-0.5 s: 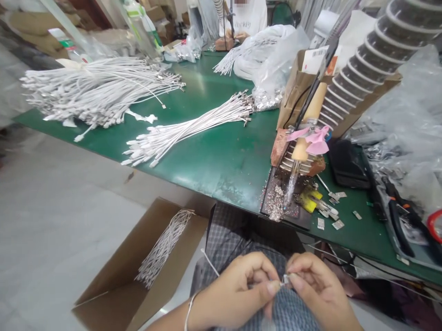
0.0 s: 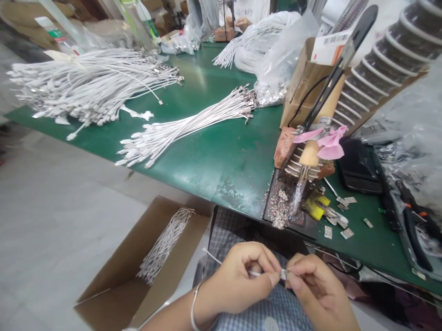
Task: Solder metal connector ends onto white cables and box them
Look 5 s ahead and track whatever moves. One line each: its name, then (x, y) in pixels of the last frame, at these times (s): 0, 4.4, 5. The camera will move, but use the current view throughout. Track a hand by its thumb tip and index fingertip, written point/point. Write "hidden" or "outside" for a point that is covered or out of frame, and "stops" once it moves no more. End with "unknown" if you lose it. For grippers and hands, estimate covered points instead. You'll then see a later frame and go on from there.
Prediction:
white cable with metal connector: (245, 271) (232, 280) (237, 282)
red-handled scissors: hidden (299, 292) (289, 292)
right hand: (294, 274)/(289, 280) (288, 296)/(309, 302) (277, 297)/(297, 300)

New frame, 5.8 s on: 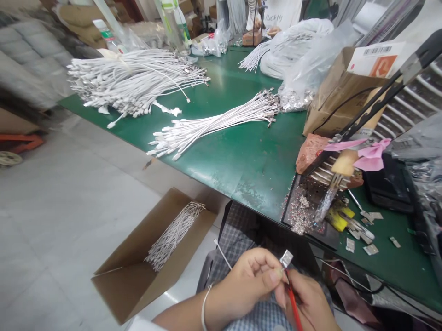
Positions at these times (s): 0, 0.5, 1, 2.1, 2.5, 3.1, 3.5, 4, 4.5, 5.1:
red-handled scissors: (291, 294) (292, 298) (300, 295) (297, 297) (300, 294) (301, 295) (304, 296) (303, 294) (303, 297) (297, 299)
left hand: (278, 273)/(279, 279) (275, 283)/(283, 289) (278, 273)/(281, 290) (280, 286)/(287, 291) (281, 280)/(289, 291) (284, 284)/(287, 301) (287, 291)/(289, 304) (285, 282)/(289, 296) (287, 292)/(287, 307) (282, 281)/(286, 286)
right hand: (278, 291)/(282, 297) (276, 301)/(273, 309) (287, 295)/(300, 304) (286, 295)/(297, 307) (289, 296)/(304, 301) (290, 297)/(304, 305) (295, 295)/(308, 308) (292, 298)/(307, 305) (296, 297)/(311, 308) (290, 306)/(282, 305)

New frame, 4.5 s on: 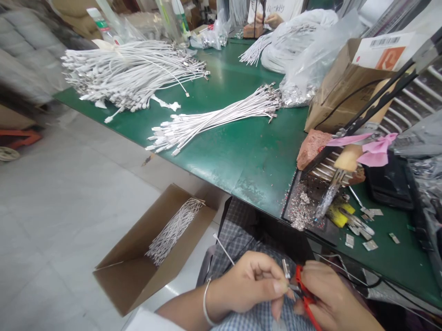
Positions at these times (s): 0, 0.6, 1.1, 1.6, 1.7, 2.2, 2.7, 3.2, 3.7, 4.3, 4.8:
white cable with metal connector: (249, 277) (247, 266) (245, 268) (251, 285) (253, 286) (259, 268) (259, 264) (260, 262) (261, 261) (267, 238) (270, 228)
left hand: (287, 286)/(286, 300) (281, 276)/(285, 280) (285, 277)/(281, 287) (306, 317)/(298, 329) (306, 321)/outside (298, 276)/(288, 278) (302, 273)/(289, 276) (300, 273)/(288, 276) (298, 272)/(288, 274) (303, 244)/(292, 243) (308, 231)/(299, 228)
right hand: (295, 291)/(309, 302) (288, 300)/(281, 299) unknown

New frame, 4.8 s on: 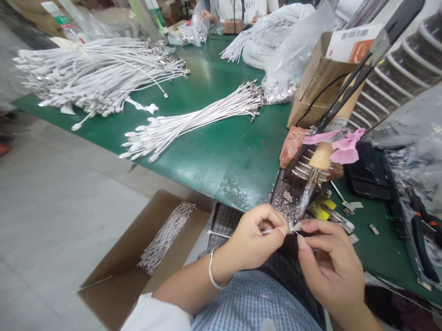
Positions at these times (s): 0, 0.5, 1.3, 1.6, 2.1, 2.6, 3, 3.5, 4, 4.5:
white cable with metal connector: (252, 234) (252, 232) (251, 234) (251, 233) (251, 232) (251, 232) (251, 234) (252, 247) stops
left hand: (289, 234)/(280, 232) (291, 231)/(281, 230) (288, 234)/(280, 233) (292, 235)/(280, 232) (293, 235)/(280, 231) (296, 233)/(281, 231) (290, 238)/(278, 234) (293, 254)/(281, 253) (291, 254)/(284, 257) (290, 253)/(281, 251)
right hand: (302, 240)/(301, 244) (300, 234)/(300, 239) (298, 238)/(298, 242) (299, 235)/(299, 240) (299, 235)/(299, 240) (299, 235)/(300, 240) (298, 240)/(296, 243) (304, 248)/(300, 242) (303, 251)/(297, 252) (307, 247)/(297, 245)

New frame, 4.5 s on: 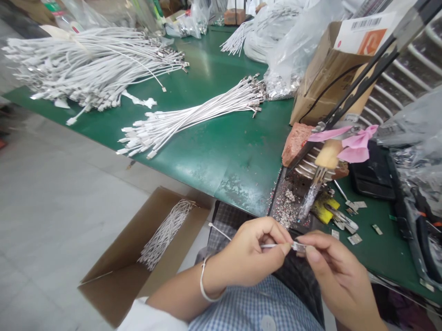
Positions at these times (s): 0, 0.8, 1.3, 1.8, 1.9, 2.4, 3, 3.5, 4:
white cable with metal connector: (253, 246) (256, 230) stops
left hand: (293, 254)/(283, 252) (293, 229)/(283, 230) (291, 231)/(285, 232) (293, 233)/(284, 232) (292, 233)/(284, 232) (292, 233)/(284, 232) (293, 232)/(284, 233) (289, 232)/(283, 233) (292, 230)/(285, 233)
right hand: (310, 248)/(300, 246) (305, 238)/(304, 241) (304, 239)/(303, 241) (303, 237)/(301, 239) (303, 238)/(301, 240) (303, 235)/(301, 236) (300, 235)/(299, 238) (301, 234)/(299, 237) (303, 238)/(303, 241)

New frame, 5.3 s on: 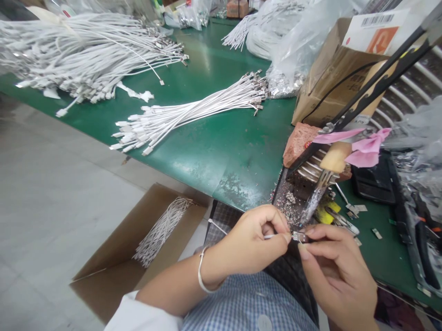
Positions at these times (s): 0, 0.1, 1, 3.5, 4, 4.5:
white cable with metal connector: (255, 238) (255, 238) (253, 249) hidden hidden hidden
left hand: (290, 240)/(283, 240) (290, 242)/(282, 242) (291, 255)/(282, 253) (173, 142)/(174, 142) (163, 107)/(159, 111) (153, 71)/(148, 78)
right hand: (304, 246)/(303, 251) (304, 248)/(302, 252) (308, 262)/(308, 271) unknown

